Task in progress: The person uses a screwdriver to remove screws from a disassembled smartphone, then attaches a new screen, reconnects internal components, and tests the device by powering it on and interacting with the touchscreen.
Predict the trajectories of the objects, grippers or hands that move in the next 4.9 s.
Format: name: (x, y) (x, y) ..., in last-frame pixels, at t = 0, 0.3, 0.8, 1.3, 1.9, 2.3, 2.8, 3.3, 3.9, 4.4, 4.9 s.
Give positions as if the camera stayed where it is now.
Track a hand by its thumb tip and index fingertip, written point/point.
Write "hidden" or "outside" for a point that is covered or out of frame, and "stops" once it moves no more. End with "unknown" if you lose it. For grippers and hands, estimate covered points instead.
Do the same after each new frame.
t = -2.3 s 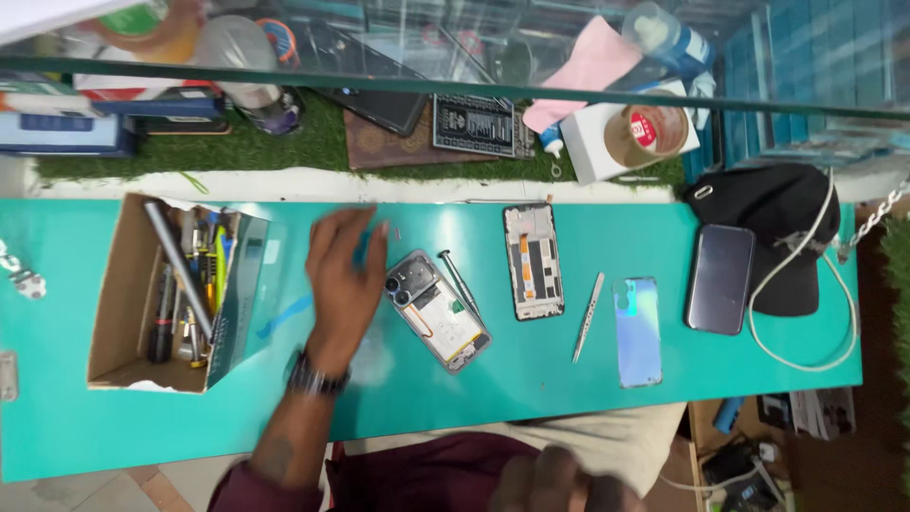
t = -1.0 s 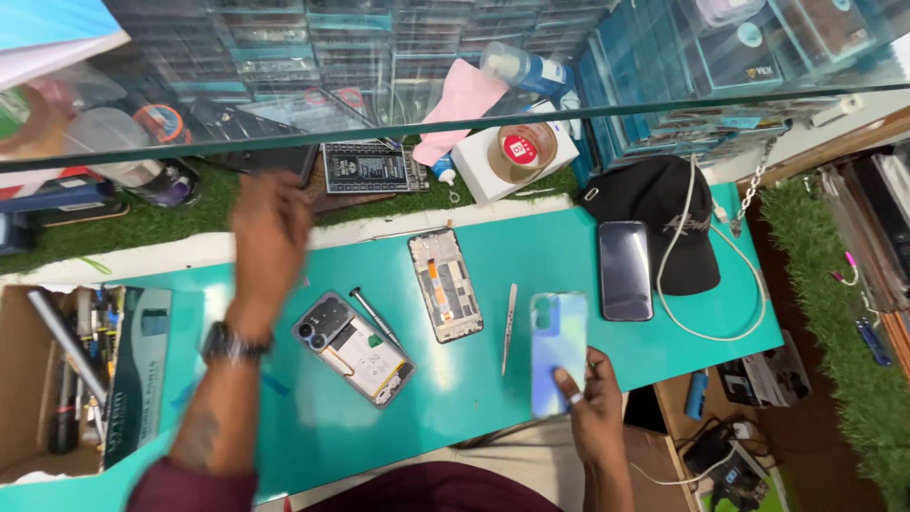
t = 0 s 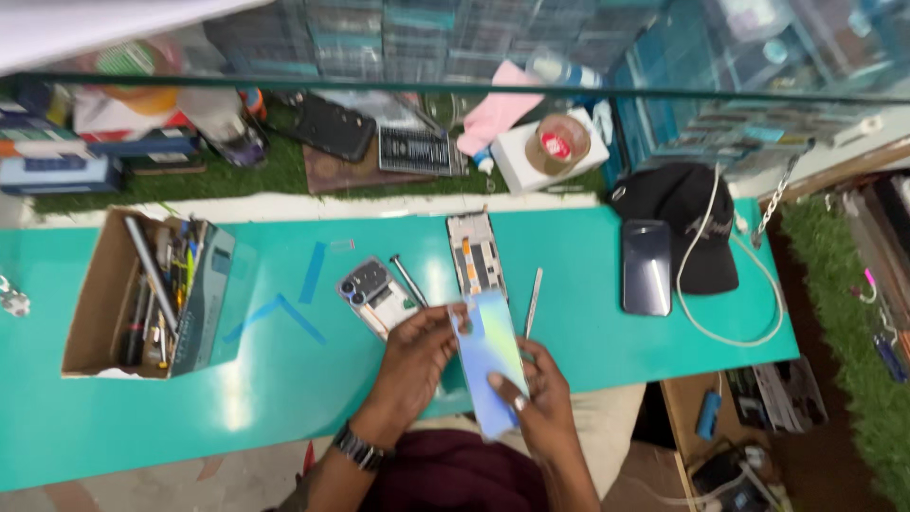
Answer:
iridescent blue phone back cover: (491, 364) (597, 324) (567, 376) (443, 415) (476, 419) (478, 407) (475, 401) (472, 393) (472, 385) (480, 439) (483, 436)
left hand: (452, 323)/(463, 310) (414, 307)/(417, 293) (502, 394)/(490, 328) (431, 384)/(459, 333) (468, 401)/(481, 353) (478, 397)/(488, 352) (471, 410)/(487, 349) (468, 409)/(482, 344) (466, 409)/(466, 338) (498, 402)/(498, 354) (500, 407)/(506, 364)
right hand: (491, 377)/(506, 338) (593, 341)/(613, 320) (566, 395)/(592, 373) (576, 426)/(561, 395) (499, 392)/(505, 389) (491, 378)/(499, 372) (489, 378)/(494, 364) (483, 388)/(485, 366) (464, 404)/(479, 364) (512, 405)/(503, 384) (506, 396)/(499, 383)

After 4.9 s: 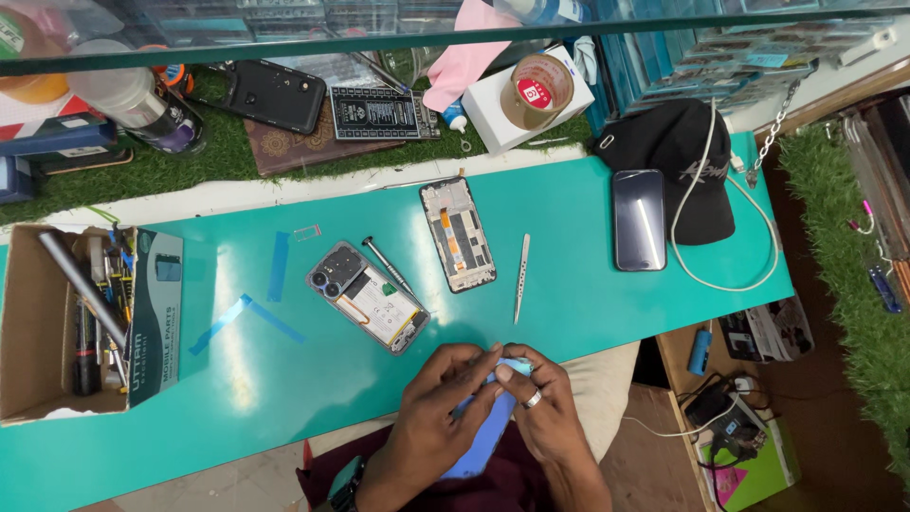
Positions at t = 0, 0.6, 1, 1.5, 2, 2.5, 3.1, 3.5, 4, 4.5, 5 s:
iridescent blue phone back cover: (483, 422) (483, 431) (452, 426) (452, 428) (445, 396) (448, 389) (453, 384) (455, 351) (438, 341) (355, 287) (350, 282)
left hand: (498, 391)/(500, 347) (488, 392)/(492, 346) (425, 377)/(478, 336) (464, 395)/(478, 348) (433, 350)/(439, 339) (426, 340)/(438, 329) (429, 343)/(433, 316) (401, 337)/(418, 322) (368, 322)/(396, 313) (299, 303)/(302, 242) (308, 264)/(327, 234)
right hand: (504, 372)/(495, 359) (538, 379)/(507, 365) (476, 374)/(479, 363) (477, 378)/(480, 366) (462, 397)/(473, 364) (494, 384)/(449, 354) (487, 388)/(459, 372) (441, 391)/(453, 346) (423, 377)/(435, 330) (355, 325)/(359, 279) (347, 321)/(352, 276)

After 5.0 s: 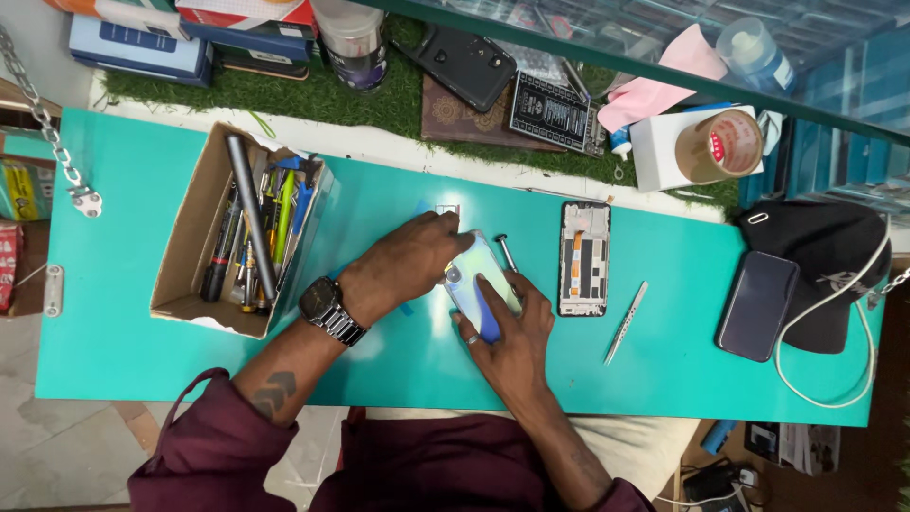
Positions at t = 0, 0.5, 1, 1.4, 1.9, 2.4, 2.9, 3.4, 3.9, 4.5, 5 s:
iridescent blue phone back cover: (479, 286) (480, 286) (480, 296) (490, 304) (488, 297) (494, 307) (492, 314) (483, 319) (486, 316) (495, 328) (568, 388)
smartphone with removable back: hidden hidden hidden hidden hidden (489, 303) (486, 310) (475, 317) (480, 316) (487, 319) (556, 379)
small precision screwdriver: (509, 256) (509, 256) (509, 256) (509, 256) (509, 256) (509, 256) (509, 256) (494, 251) (533, 192) stops
left hand: (448, 255)/(477, 233) (463, 252)/(488, 241) (450, 269)/(489, 249) (459, 303)/(499, 250) (460, 309)/(496, 244) (461, 312)/(498, 246) (462, 310)/(497, 247) (452, 339)/(495, 249) (454, 339)/(488, 248) (495, 331)/(479, 278) (528, 400)/(536, 379)
right hand: (459, 320)/(480, 279) (460, 322)/(481, 281) (453, 324)/(512, 289) (474, 343)/(534, 300) (465, 325)/(535, 283) (501, 358)/(536, 323) (521, 355)/(530, 332) (504, 276)/(503, 251) (524, 269)/(533, 257) (522, 358)/(525, 339) (554, 387)/(641, 342)

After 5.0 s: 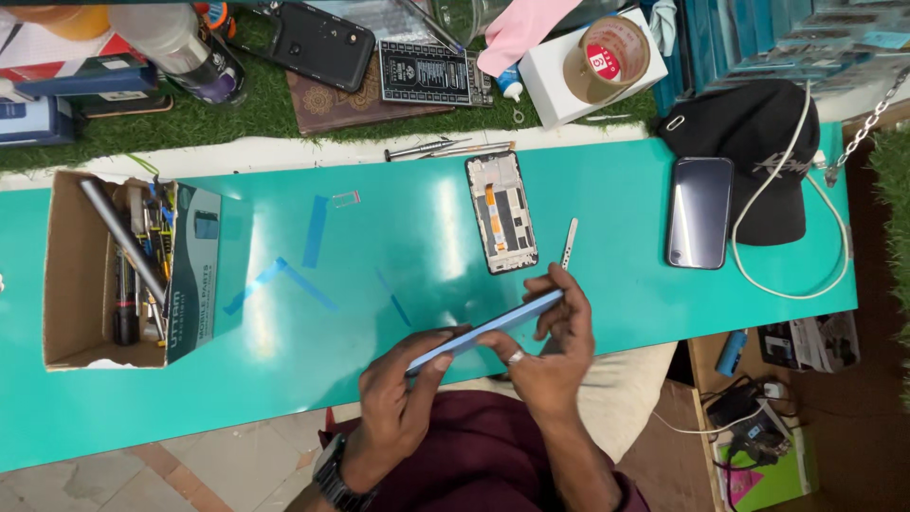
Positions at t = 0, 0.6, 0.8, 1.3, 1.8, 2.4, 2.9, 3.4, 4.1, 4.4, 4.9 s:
iridescent blue phone back cover: (485, 334) (467, 352) (461, 355) (453, 340) (470, 319) hidden hidden hidden hidden hidden hidden
smartphone with removable back: (485, 330) (467, 348) (461, 352) (453, 340) (470, 319) (441, 363) (446, 370) (450, 371) (446, 351) stops
left hand: (439, 356)/(445, 333) (421, 371)/(425, 348) (409, 356)/(413, 340) (382, 315)/(391, 316) (403, 309)/(415, 303) (392, 307)/(466, 291) (394, 315)/(450, 275) (400, 315)/(455, 280) (393, 301)/(472, 303) stops
right hand: (477, 338)/(555, 270) (550, 301)/(547, 296) (553, 314)/(544, 300) (533, 348)/(543, 298) (474, 355)/(564, 277) (527, 371)/(515, 365) (534, 379)/(538, 365) (464, 434)/(481, 380) (454, 439)/(451, 420) (469, 435)/(471, 415) (479, 401)/(481, 385)

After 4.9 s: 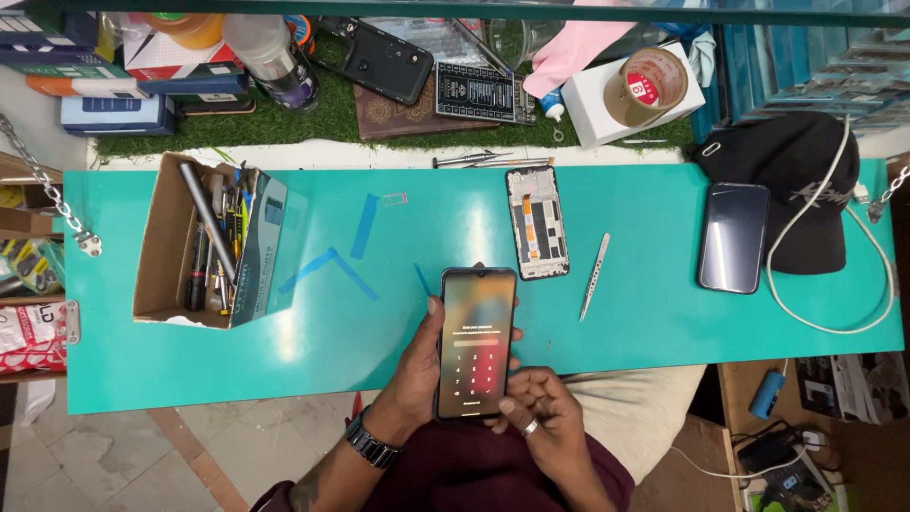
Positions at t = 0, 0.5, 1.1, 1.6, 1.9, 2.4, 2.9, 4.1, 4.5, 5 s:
smartphone with removable back: (475, 343) (475, 343) (480, 341) (482, 337) (473, 329) (473, 331) (462, 316) (400, 317) (469, 371) (486, 422)
thin red rubber band: hidden hidden hidden hidden hidden hidden hidden hidden (530, 316) (532, 380)
left hand: (431, 296)/(503, 299) (428, 296)/(502, 292) (436, 290)/(509, 284) (436, 287)/(512, 287) (426, 283)/(496, 278) (427, 289)/(490, 280) (419, 275)/(482, 269) (396, 293)/(400, 269) (479, 359)/(472, 310) (499, 419)/(515, 359)
right hand: (504, 401)/(508, 386) (502, 401)/(523, 366) (474, 429)/(498, 365) (459, 431)/(471, 373) (477, 422)/(495, 362) (448, 436)/(460, 375) (458, 399)/(504, 324) (484, 81)/(483, 68) (541, 320)/(533, 307) (562, 386)/(551, 379)

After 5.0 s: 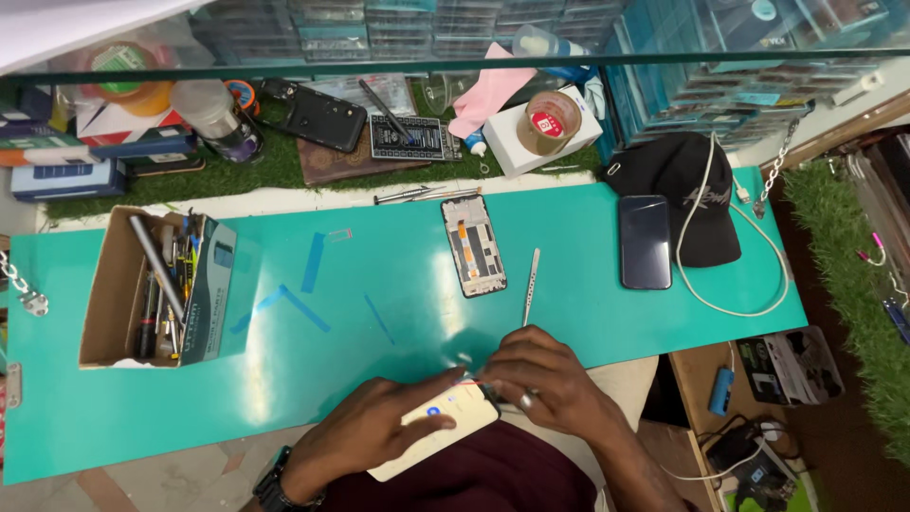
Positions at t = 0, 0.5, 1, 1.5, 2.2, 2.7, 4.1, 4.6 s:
smartphone with removable back: (432, 430) (438, 364) (407, 390) (401, 362) (344, 364) (385, 342) (403, 382) (343, 351)
thin red rubber band: (471, 383) (507, 342) (449, 378) (453, 349) hidden hidden (376, 428) hidden
thin red rubber band: hidden hidden hidden hidden hidden (406, 318) (422, 350) hidden
left hand: (444, 425)/(455, 367) (431, 361)/(412, 321) (428, 400)/(424, 368) (382, 364)/(382, 319) (342, 339)/(346, 321) (387, 352)/(404, 293) (403, 354)/(404, 317) (348, 315)/(334, 269)
right hand: (500, 386)/(486, 379) (611, 331)/(582, 305) (452, 373)/(459, 347) (452, 327)/(452, 318) (369, 80)/(365, 74) (429, 323)/(410, 318) (492, 311)/(502, 298) outside

